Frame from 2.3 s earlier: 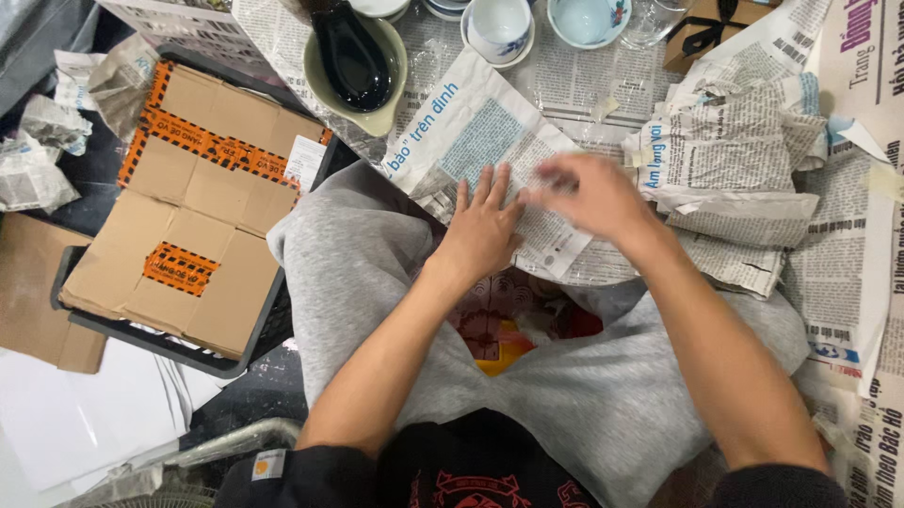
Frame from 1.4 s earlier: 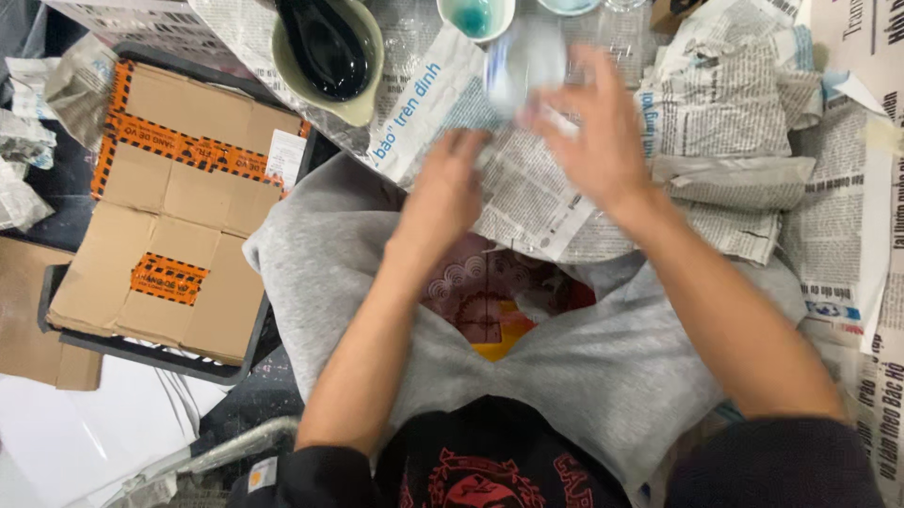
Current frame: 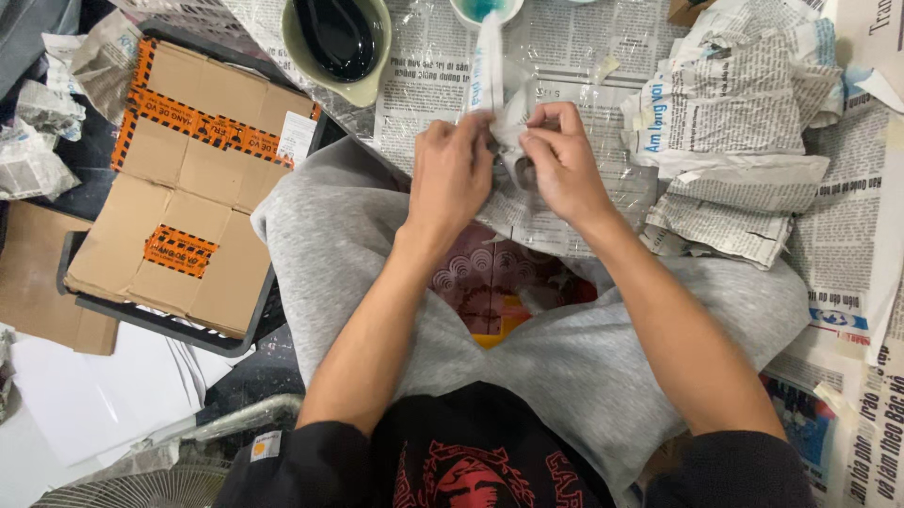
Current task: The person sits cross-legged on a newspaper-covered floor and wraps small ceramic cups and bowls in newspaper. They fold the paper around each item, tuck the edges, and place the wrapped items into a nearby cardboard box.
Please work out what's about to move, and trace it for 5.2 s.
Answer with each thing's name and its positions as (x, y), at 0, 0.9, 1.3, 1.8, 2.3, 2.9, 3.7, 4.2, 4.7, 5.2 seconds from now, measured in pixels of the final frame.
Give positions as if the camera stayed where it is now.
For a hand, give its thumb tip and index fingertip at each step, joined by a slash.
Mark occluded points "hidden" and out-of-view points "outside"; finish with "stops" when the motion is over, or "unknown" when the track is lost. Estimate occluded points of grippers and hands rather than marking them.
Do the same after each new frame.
newspaper piece with blue headline 'bão trên đỉnh': (501, 141) (500, 157) (497, 153) (487, 153) (493, 173) (527, 157) (502, 187) (513, 183) (461, 140) (372, 136)
newspaper piece with blue headline 'Gần cơ sở': (720, 230) (720, 230) (720, 230) (720, 230) (720, 230) (720, 230) (720, 230) (720, 230) (658, 193) (594, 178)
left hand: (481, 143)/(488, 121) (479, 146)/(504, 124) (486, 142)/(491, 121) (467, 143)/(458, 109) (484, 153)/(498, 131) (521, 213)/(523, 125) (501, 162)/(498, 155) (512, 156)/(489, 177) (430, 116)/(435, 131) (296, 132)/(358, 69)
right hand: (519, 136)/(518, 152) (518, 142)/(510, 108) (517, 136)/(517, 120) (504, 167)/(490, 157) (508, 193)/(506, 177) (555, 126)/(577, 108) (469, 230)/(494, 196) (590, 160)/(606, 134) (702, 182)/(716, 189) (634, 109)/(620, 108)

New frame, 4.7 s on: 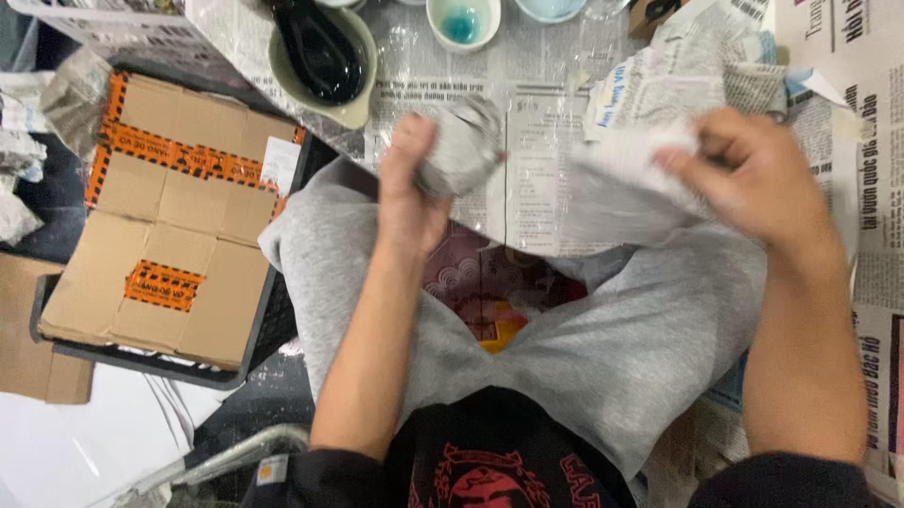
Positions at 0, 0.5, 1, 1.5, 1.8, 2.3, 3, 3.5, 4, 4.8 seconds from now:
newspaper piece with blue headline 'bão trên đỉnh': (459, 145) (377, 147) (474, 118) (491, 147) (486, 162) hidden hidden hidden hidden hidden
newspaper piece with blue headline 'Gần cơ sở': (643, 183) (580, 173) (516, 156) (499, 165) (488, 161) (481, 168) (496, 167) (492, 161) (493, 159) (494, 175)
left hand: (429, 125)/(432, 140) (306, 147)/(359, 85) (510, 134)/(468, 134) (524, 173)/(449, 95) (522, 176)/(417, 90) (468, 113)/(403, 72) (462, 142)/(449, 129) (476, 132)/(477, 120) (481, 144)/(472, 113) (475, 159)/(480, 134)
right hand: (681, 171)/(695, 176) (614, 108)/(600, 109) (558, 92)/(565, 84) (539, 125)/(531, 105) (517, 136)/(512, 143) (494, 165)/(500, 164) (519, 155)/(524, 137) (532, 140)/(517, 114) (511, 130)/(523, 135) (535, 220)/(491, 164)

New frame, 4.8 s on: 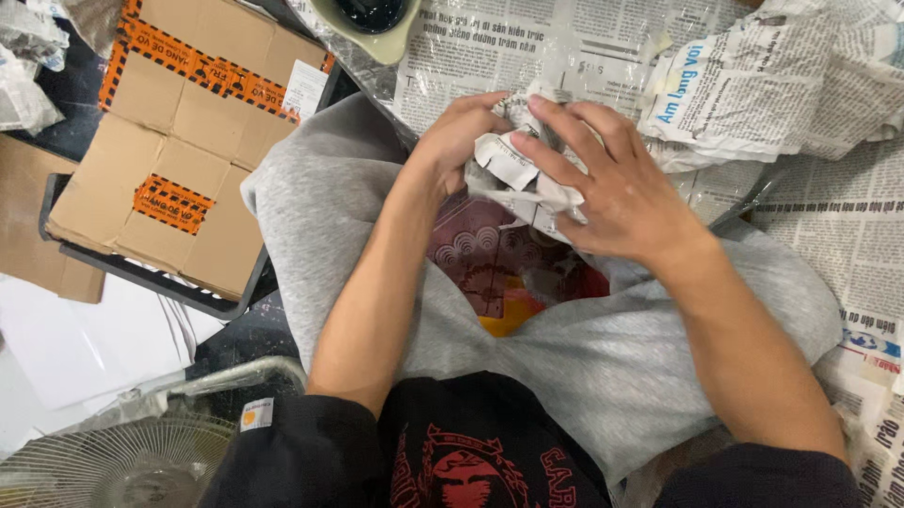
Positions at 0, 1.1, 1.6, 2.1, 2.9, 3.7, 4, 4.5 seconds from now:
newspaper piece with blue headline 'Gần cơ sở': (520, 158) (558, 123) (553, 136) (559, 138) (561, 144) (579, 198) (623, 244) (510, 197)
newspaper piece with blue headline 'Ấm lòng với': (734, 92) (734, 92) (734, 92) (734, 92) (707, 87) (778, 121) (685, 104) (706, 122)
left hand: (502, 129)/(511, 99) (539, 141)/(543, 75) (552, 181)/(560, 156) (567, 181)/(562, 165) (569, 181)/(569, 85) (572, 248)/(613, 159) (599, 294)/(664, 181) (474, 235)/(569, 154)
right hand: (559, 214)/(517, 145) (568, 130)/(567, 79) (562, 132)/(547, 102) (580, 96)/(568, 78) (654, 139)/(657, 80) (898, 67)/(897, 55) (711, 80)/(733, 69) (740, 64)/(744, 33)

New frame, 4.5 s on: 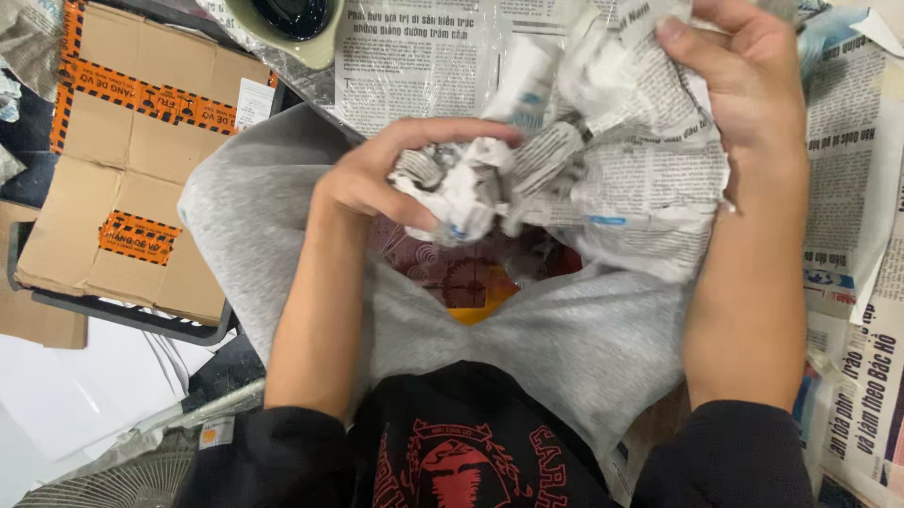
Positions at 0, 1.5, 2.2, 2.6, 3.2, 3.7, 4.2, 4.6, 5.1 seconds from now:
newspaper piece with blue headline 'Gần cơ sở': (452, 186) (490, 104) (498, 108) (497, 105) (494, 105) (499, 99) (479, 117) (466, 106) (495, 136)
newspaper piece with blue headline 'Ấm lòng với': (636, 92) (533, 44) (500, 74) (493, 76) (492, 72) (502, 75) (478, 107) (464, 99) hidden
newspaper piece with blue headline 'Gỡ điểm nghẽn kinh tế': (525, 87) (525, 87) (525, 87) (525, 87) (525, 87) (525, 87) (515, 45) (540, 55) (507, 73)
left hand: (421, 228)/(506, 137) (520, 115)/(465, 35) (487, 77)/(495, 39) (482, 81)/(482, 70) (477, 73)/(468, 32) (478, 74)/(451, 35) (493, 158)/(461, 68) (484, 147)/(446, 51) (506, 163)/(496, 92)
right hand: (672, 32)/(673, 1) (543, 54)/(539, 34) (510, 106)/(509, 98) (510, 132)/(508, 89) (485, 138)/(497, 97) (520, 114)/(514, 63) (579, 55)/(596, 12) (578, 39)/(583, 36) (512, 106)/(533, 39)

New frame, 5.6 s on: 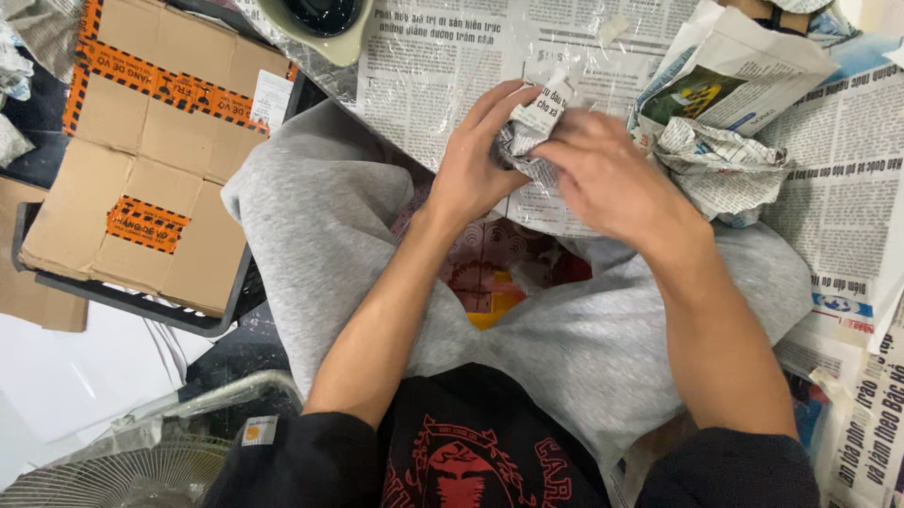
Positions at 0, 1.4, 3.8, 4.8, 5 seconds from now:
newspaper piece with blue headline 'Gần cơ sở': (523, 150) (525, 129) hidden hidden hidden
newspaper piece with blue headline 'Gỡ điểm nghẽn kinh tế': (534, 124) (528, 103) hidden hidden hidden
crumpled newspaper piece: (720, 167) (720, 167) (720, 167) (585, 62) (557, 56)
folded newspaper sheet with yellow boat photo: (727, 78) (727, 78) (727, 78) (702, 81) (702, 83)
left hand: (529, 174)/(537, 87) (517, 115)/(508, 71) (639, 92)/(635, 40) (510, 65)/(549, 0) (488, 71)/(516, 20)
right hand: (555, 176)/(540, 151) (546, 126)/(532, 119) unknown

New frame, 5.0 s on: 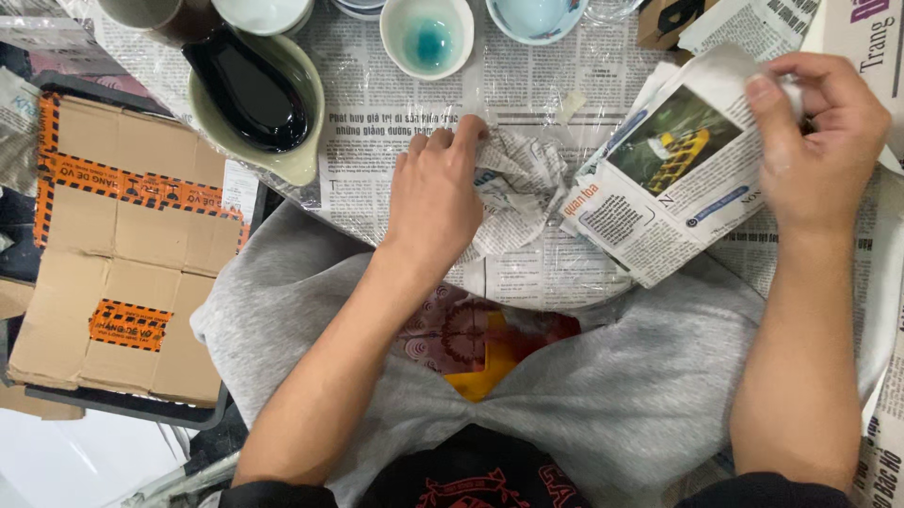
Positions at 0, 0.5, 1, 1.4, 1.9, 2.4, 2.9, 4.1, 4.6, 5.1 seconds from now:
crumpled newspaper piece: (511, 190) (484, 168) (365, 176) stops
folded newspaper sheet with yellow boat photo: (671, 162) (705, 121) (690, 95) (648, 202) (568, 219) (529, 199) (503, 212) (557, 201) (554, 200) (520, 230)
left hand: (450, 181)/(473, 133) (461, 180)/(452, 117) (596, 262)/(589, 148) (512, 203)/(551, 167) (462, 218)/(505, 178) (416, 203)/(398, 110) (410, 188)/(378, 140) (493, 238)/(477, 227) (496, 230)/(484, 219) (503, 242)/(480, 228)
right hand: (762, 92)/(774, 83) (877, 73)/(840, 57) (879, 89)/(839, 81) (875, 178)/(836, 125) (529, 294)/(523, 167) (464, 285)/(439, 198) (548, 40)/(527, 69) (620, 177)/(670, 147) (604, 153)/(601, 138) (523, 239)/(517, 208)

